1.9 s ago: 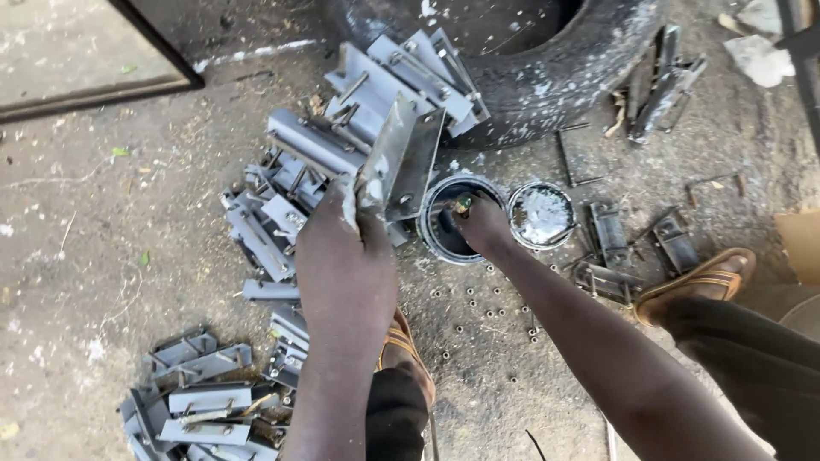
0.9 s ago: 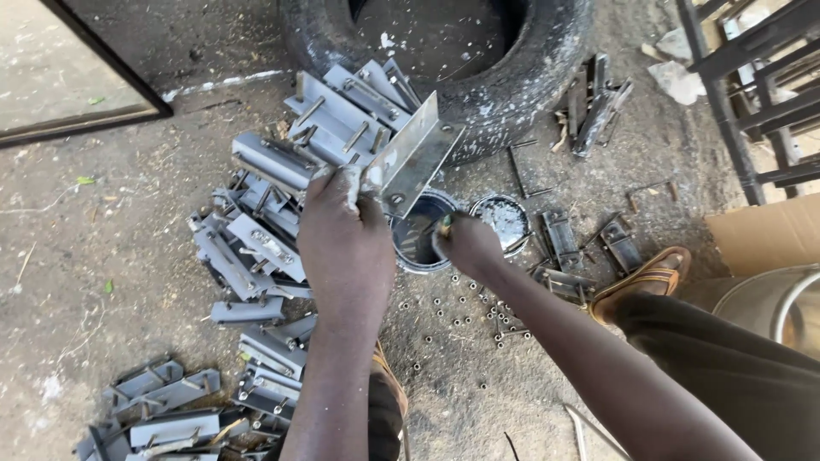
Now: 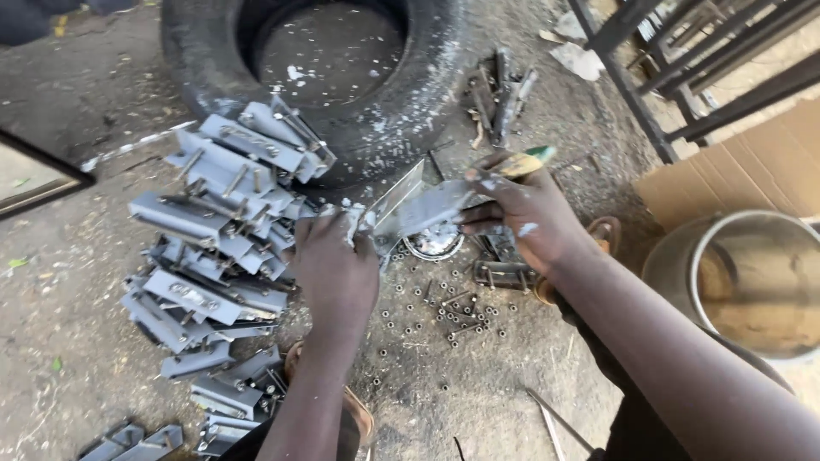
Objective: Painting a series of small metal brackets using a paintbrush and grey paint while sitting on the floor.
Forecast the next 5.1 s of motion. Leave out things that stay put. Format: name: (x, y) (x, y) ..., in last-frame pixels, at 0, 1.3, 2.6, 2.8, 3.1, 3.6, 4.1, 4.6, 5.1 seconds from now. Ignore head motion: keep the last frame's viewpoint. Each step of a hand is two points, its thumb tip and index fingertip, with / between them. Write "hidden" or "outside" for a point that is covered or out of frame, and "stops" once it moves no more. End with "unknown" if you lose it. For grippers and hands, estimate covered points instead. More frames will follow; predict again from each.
metal angle bracket with holes: (398, 207) (404, 213) (403, 203) (404, 200) (405, 207) (408, 207) (405, 207) (412, 209) (425, 216)
paintbrush with green-tipped handle: (474, 186) (468, 199) (478, 180) (514, 152) (516, 150) (510, 157) (480, 195) (499, 181) (492, 193)
left hand: (361, 243)/(357, 225) (369, 236)/(360, 217) (356, 236)/(364, 217) (358, 230)/(363, 224) (357, 233)/(366, 225) (359, 235)/(370, 228) (354, 243)/(364, 230) (354, 248)/(368, 225) (371, 243)/(382, 225)
right hand: (470, 174)/(477, 173) (465, 190)/(472, 196) (473, 165)/(479, 168) (518, 140)/(519, 143) (520, 134)/(523, 142) (513, 143)/(515, 151) (488, 190)/(485, 184) (508, 176)/(503, 167) (482, 185)/(479, 198)

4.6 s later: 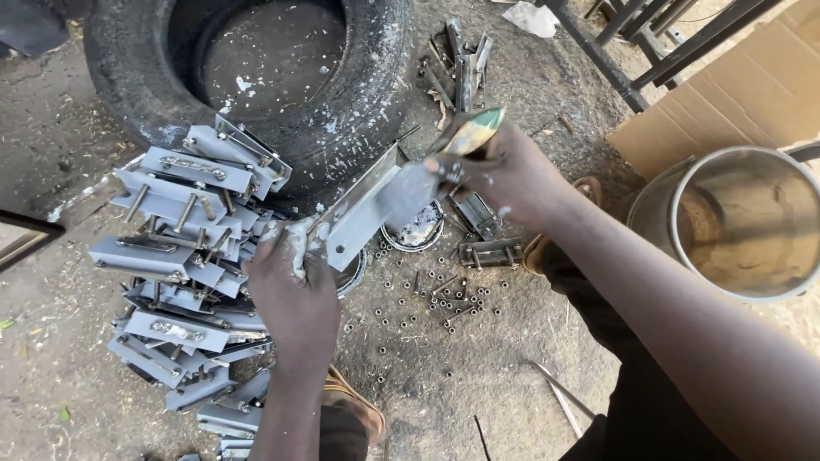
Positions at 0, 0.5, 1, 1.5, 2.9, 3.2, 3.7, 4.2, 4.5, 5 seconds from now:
metal angle bracket with holes: (364, 209) (378, 214) (364, 215) (364, 217) (355, 214) (373, 233) (419, 264) (409, 251) (392, 231) (382, 224)
paintbrush with green-tipped handle: (442, 168) (440, 180) (420, 197) (429, 167) (429, 146) (482, 123) (413, 235) (441, 183) (433, 179) (427, 175)
left hand: (311, 259)/(320, 233) (326, 251)/(335, 231) (311, 246)/(322, 226) (314, 253)/(328, 225) (298, 244)/(301, 222) (307, 248)/(319, 224) (365, 256)/(375, 245) (344, 265)/(351, 247) (341, 242)/(348, 233) (316, 240)/(322, 224)
right hand: (449, 162)/(445, 152) (426, 175)/(429, 186) (418, 192)/(421, 193) (430, 157)/(435, 164) (430, 138)/(440, 138) (464, 133)/(467, 115) (422, 242)/(401, 230) (446, 186)/(430, 173) (435, 178)/(428, 171) (429, 171)/(432, 180)

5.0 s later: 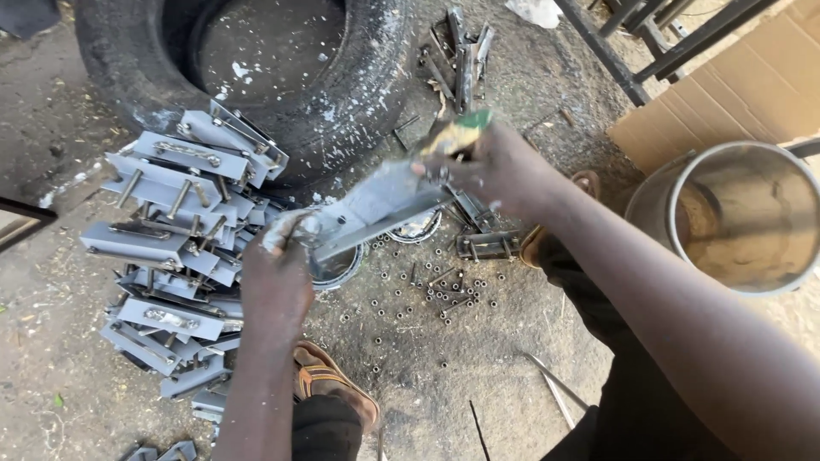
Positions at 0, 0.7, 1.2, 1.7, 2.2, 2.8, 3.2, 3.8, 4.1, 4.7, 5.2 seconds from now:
metal angle bracket with holes: (377, 215) (351, 202) (346, 208) (358, 221) (358, 209) (353, 212) (352, 207) (344, 209) (351, 207) (358, 206) (333, 204)
paintbrush with green-tipped handle: (423, 165) (423, 190) (471, 125) (395, 195) (406, 166) (414, 155) (446, 125) (456, 136) (430, 161) (399, 185) (448, 104)
left hand: (309, 231)/(316, 214) (279, 227)/(289, 208) (273, 240)/(287, 215) (292, 230)/(301, 213) (295, 227)/(305, 214) (285, 229)/(289, 212) (285, 236)/(281, 212) (269, 241)/(274, 203) (287, 222)/(289, 205) (295, 239)/(307, 209) (271, 245)/(283, 237)
right hand: (425, 162)/(428, 171) (425, 204)/(411, 183) (464, 140)/(476, 117) (412, 206)/(402, 191) (407, 184)/(418, 127) (420, 161)/(418, 138) (443, 141)/(441, 127) (463, 130)/(466, 124) (429, 152)/(426, 159) (402, 166)/(406, 178) (453, 94)/(450, 102)

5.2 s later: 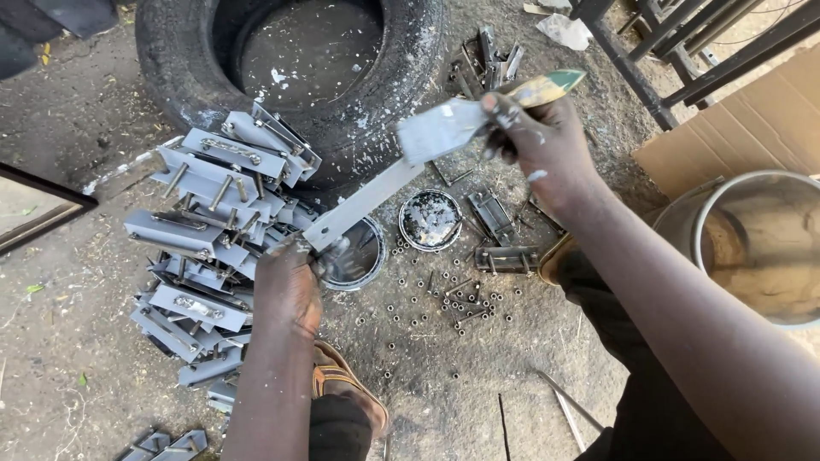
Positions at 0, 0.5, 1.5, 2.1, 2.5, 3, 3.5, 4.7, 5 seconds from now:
metal angle bracket with holes: (364, 204) (382, 201) (388, 190) (383, 184) (394, 190) (391, 186) (382, 238) (421, 214) (388, 218)
paintbrush with green-tipped handle: (487, 111) (474, 130) (405, 196) (413, 216) (413, 203) (538, 87) (462, 161) (392, 266) (430, 200)
left hand: (303, 239)/(313, 232) (343, 232)/(351, 235) (336, 223)/(345, 234) (335, 221)/(344, 232) (348, 233)/(350, 239) (338, 230)/(346, 226) (341, 243)/(339, 227) (368, 235)/(375, 231) (347, 243)/(353, 233)
right hand: (493, 101)/(488, 109) (482, 131)/(481, 123) (415, 204)/(415, 194) (420, 227)/(408, 210) (427, 215)/(418, 193) (535, 91)/(544, 79) (466, 178)/(448, 155) (382, 230)/(395, 238) (439, 202)/(409, 189)

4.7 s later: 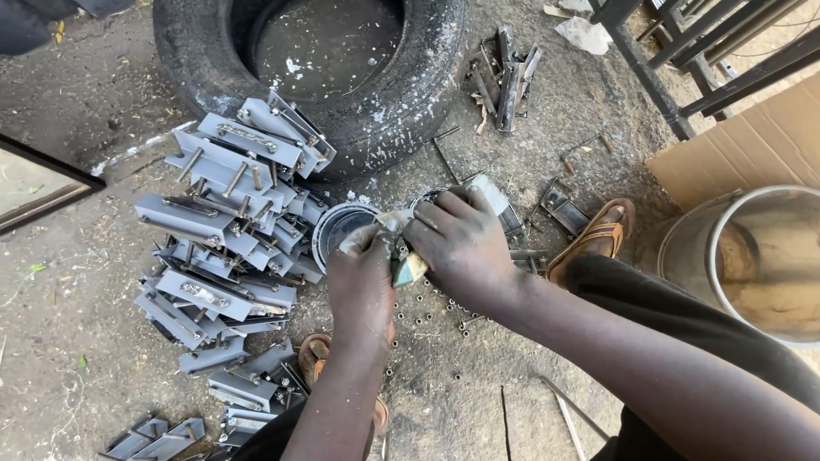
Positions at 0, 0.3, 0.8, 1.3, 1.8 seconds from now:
metal angle bracket with holes: (442, 211) (409, 214) (402, 206) (376, 176) (351, 173)
paintbrush with green-tipped handle: (413, 262) (455, 197) (445, 174) (563, 117) hidden
left hand: (388, 230)/(395, 226) (366, 237)/(372, 227) (355, 234)/(360, 225) (314, 223)/(318, 210) (311, 211)/(311, 196)
right hand: (405, 225)/(416, 234) (464, 200)/(434, 185) (459, 180)/(440, 157) (567, 92)/(560, 88) (467, 291)/(484, 258)

